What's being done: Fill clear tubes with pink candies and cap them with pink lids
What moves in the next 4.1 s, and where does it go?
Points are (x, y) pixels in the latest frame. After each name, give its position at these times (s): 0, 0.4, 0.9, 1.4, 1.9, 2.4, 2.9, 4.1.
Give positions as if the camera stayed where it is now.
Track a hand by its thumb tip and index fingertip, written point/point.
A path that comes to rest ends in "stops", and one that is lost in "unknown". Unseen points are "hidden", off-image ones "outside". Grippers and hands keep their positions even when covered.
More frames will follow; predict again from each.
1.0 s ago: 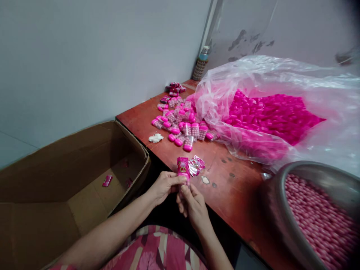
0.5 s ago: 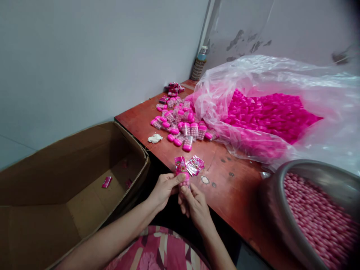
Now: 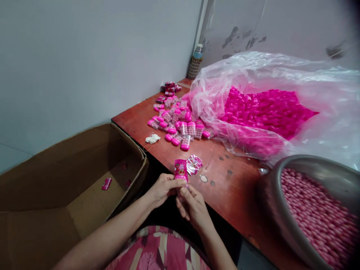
candy tube with pink label sleeve: (181, 173) (181, 173) (178, 178) (177, 179) (176, 182) (179, 178) (168, 175) (107, 176)
left hand: (186, 181)/(186, 185) (183, 177)/(183, 185) (180, 177)/(182, 187) (178, 177)/(180, 184) (175, 177)/(184, 183) (184, 183)/(184, 189) (165, 179)/(169, 182) (184, 167)/(188, 168)
right hand: (181, 187)/(179, 194) (180, 186)/(177, 192) (178, 190)/(177, 190) (181, 192)/(181, 192) (181, 193)/(182, 195) (182, 193)/(185, 193) (179, 189)/(182, 190) (188, 166)/(189, 160)

